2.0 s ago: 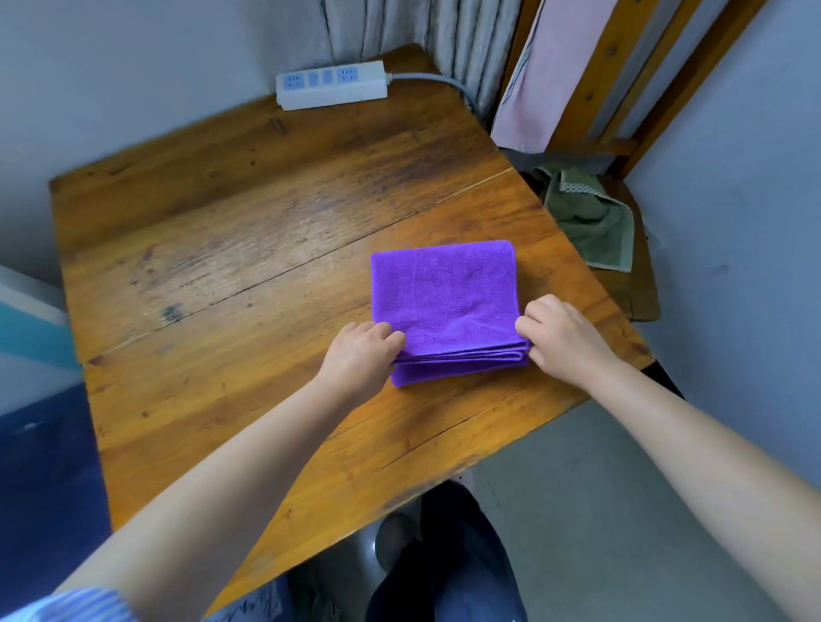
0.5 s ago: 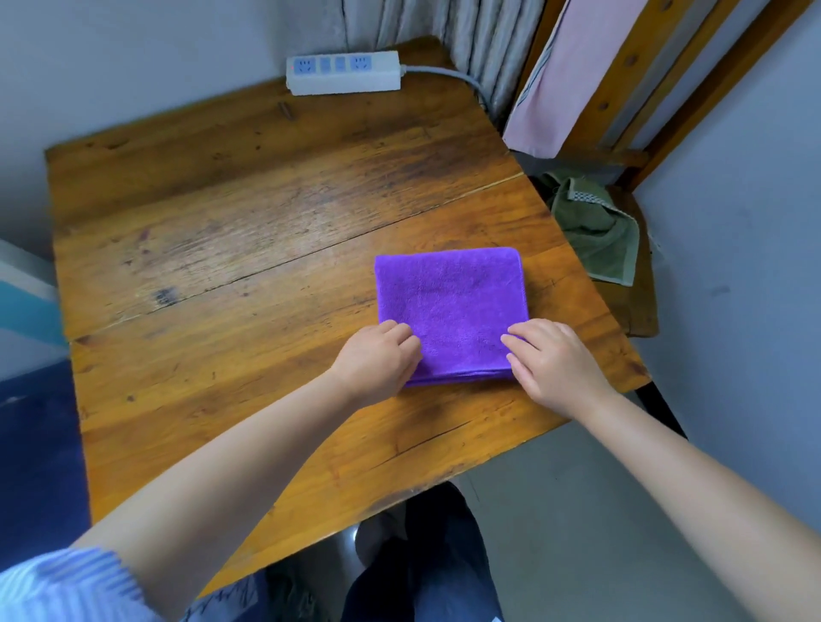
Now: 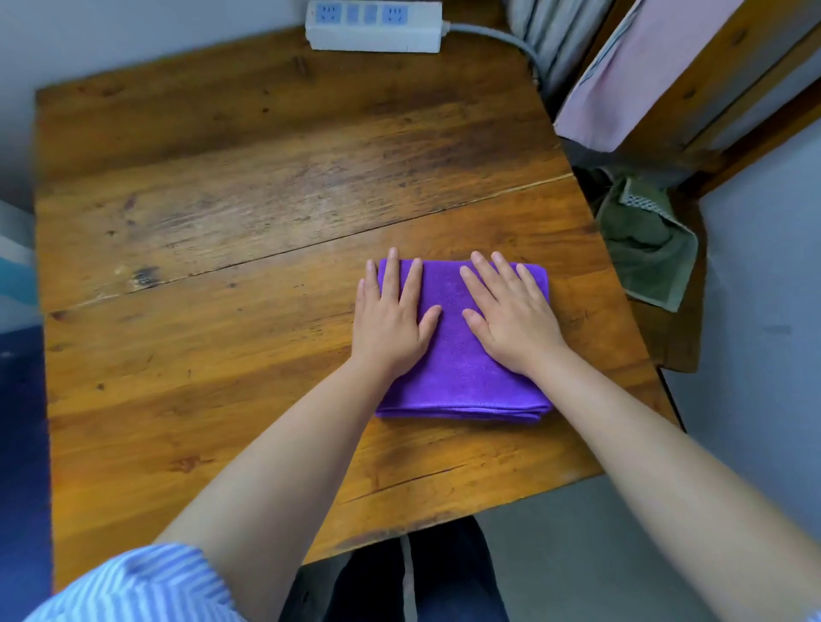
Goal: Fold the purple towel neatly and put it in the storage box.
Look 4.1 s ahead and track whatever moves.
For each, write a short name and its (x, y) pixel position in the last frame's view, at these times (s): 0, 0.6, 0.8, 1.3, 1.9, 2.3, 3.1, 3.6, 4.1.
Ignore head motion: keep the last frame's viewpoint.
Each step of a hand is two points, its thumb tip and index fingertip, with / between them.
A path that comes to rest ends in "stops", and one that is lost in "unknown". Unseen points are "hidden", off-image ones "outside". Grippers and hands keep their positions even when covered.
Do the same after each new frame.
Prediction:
purple towel: (462, 341) (460, 353) (437, 343) outside hidden hidden hidden outside outside
left hand: (434, 305)/(412, 257) (396, 298)/(386, 287) (352, 309)/(351, 300) outside unknown
right hand: (464, 307)/(464, 261) (493, 294)/(486, 260) (468, 290)/(469, 277) outside unknown

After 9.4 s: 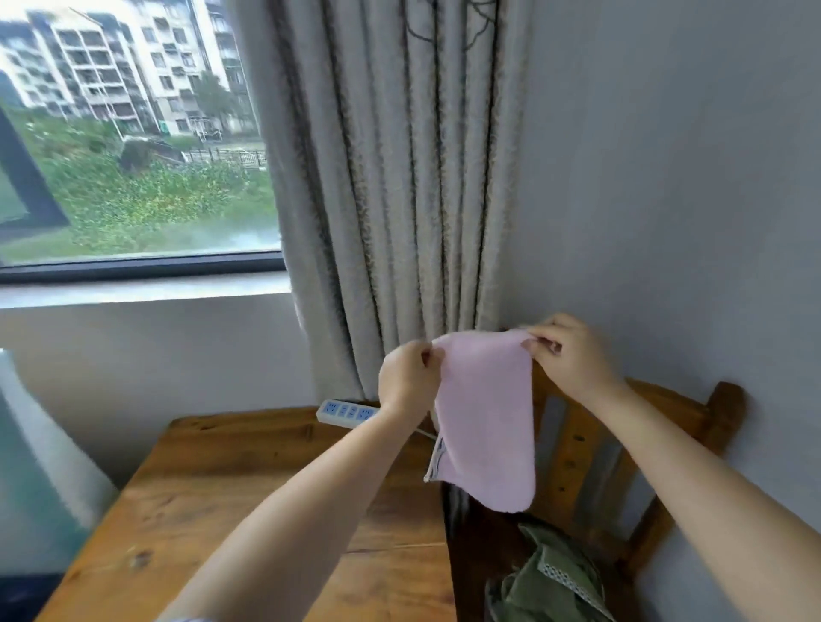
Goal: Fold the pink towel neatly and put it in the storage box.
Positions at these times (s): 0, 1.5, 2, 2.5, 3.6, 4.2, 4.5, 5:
pink towel with striped border: (486, 417) (225, 616) outside outside (215, 512) (245, 605) (229, 503) (209, 363)
left hand: (430, 344)/(432, 363) outside outside outside outside (27, 591)/(47, 585) (57, 428)/(77, 424) (30, 358)/(10, 370)
right hand: (527, 337)/(522, 331) (277, 586)/(279, 587) (273, 565)/(275, 568) outside (279, 459)/(262, 468) (285, 598)/(288, 609) (270, 396)/(277, 395) (245, 313)/(252, 312)

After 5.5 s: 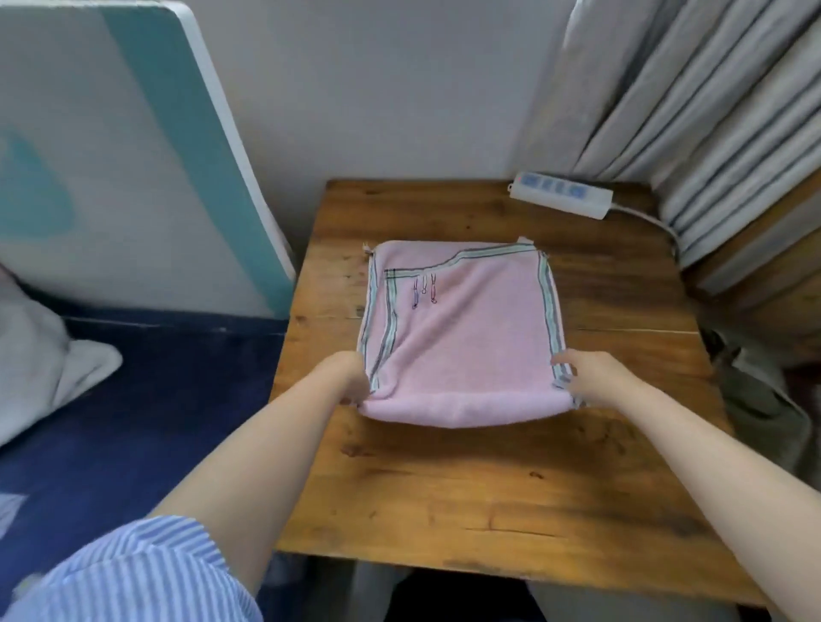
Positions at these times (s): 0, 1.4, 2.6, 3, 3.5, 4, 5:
pink towel with striped border: (463, 336) (475, 415) (468, 410) (471, 415) (518, 220) (508, 358) (482, 354)
left hand: (357, 396)/(358, 393) (396, 326)/(388, 331) (374, 312)/(367, 315) (370, 298)/(359, 297) (338, 150)/(322, 147) (321, 172)/(340, 174) (371, 422)/(386, 413)
right hand: (571, 381)/(553, 359) (550, 329)/(546, 334) (525, 316)/(530, 314) (568, 305)/(575, 304) (773, 141)/(748, 123) (759, 185)/(721, 172) (617, 434)/(599, 429)

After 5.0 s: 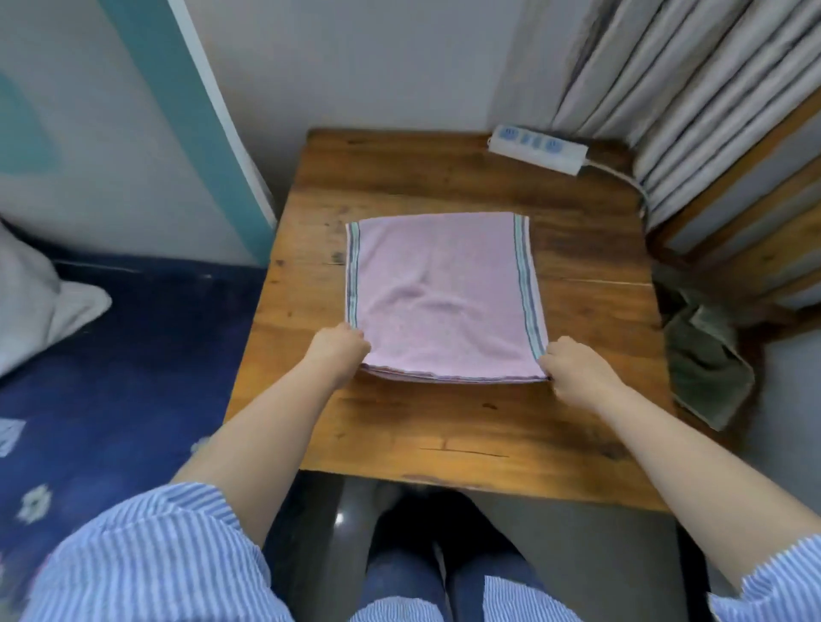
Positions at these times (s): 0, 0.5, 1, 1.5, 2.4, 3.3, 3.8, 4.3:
pink towel with striped border: (444, 298) (436, 339) (436, 341) (439, 338) (437, 341) (436, 340) (431, 378) (432, 385)
left hand: (340, 354)/(355, 349) (328, 424)/(340, 422) (389, 303)/(396, 284) (403, 317)/(392, 295) (386, 257)/(384, 240) (358, 262)/(363, 258) (330, 396)/(345, 387) (349, 432)/(351, 433)
right hand: (559, 371)/(546, 367) (529, 440)/(520, 436) (472, 333)/(459, 312) (453, 316)/(459, 293) (499, 251)/(506, 234) (511, 254)/(509, 257) (541, 393)/(526, 390) (534, 447)/(517, 438)

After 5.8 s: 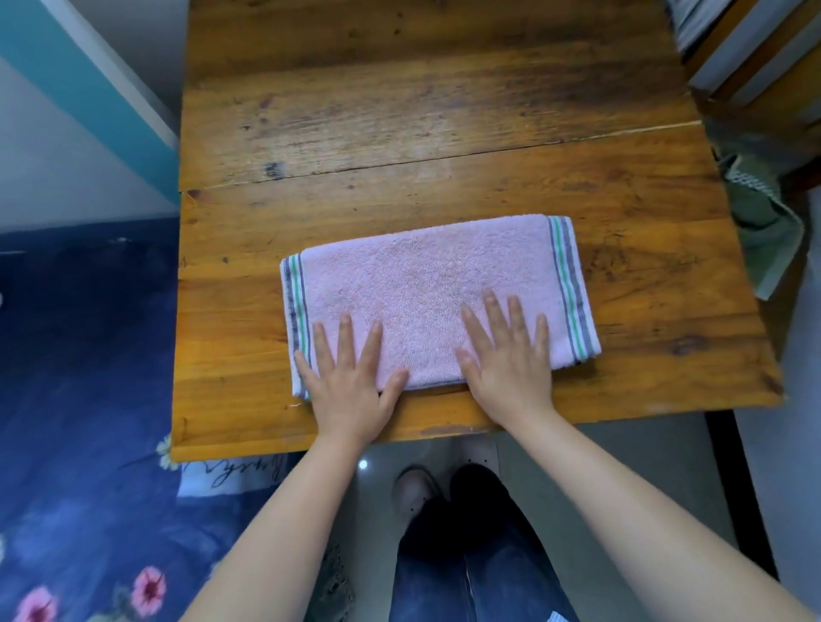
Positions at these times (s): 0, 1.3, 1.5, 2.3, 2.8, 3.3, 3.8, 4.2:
pink towel with striped border: (436, 305) (435, 305) (453, 309) (562, 242) (613, 214) (583, 255) (594, 260) (584, 262)
left hand: (407, 368)/(377, 332) (409, 370)/(390, 328) (427, 333)/(413, 326) (525, 90)/(527, 75) (522, 166)/(528, 161) (509, 300)/(526, 296) (544, 214)/(556, 173) (555, 233)/(540, 185)
right hand: (455, 350)/(463, 302) (572, 335)/(572, 334) (605, 286)/(598, 286) (664, 105)/(641, 105) (709, 183)/(703, 171) (676, 348)/(666, 331) (633, 211)/(621, 183) (630, 209)/(625, 185)

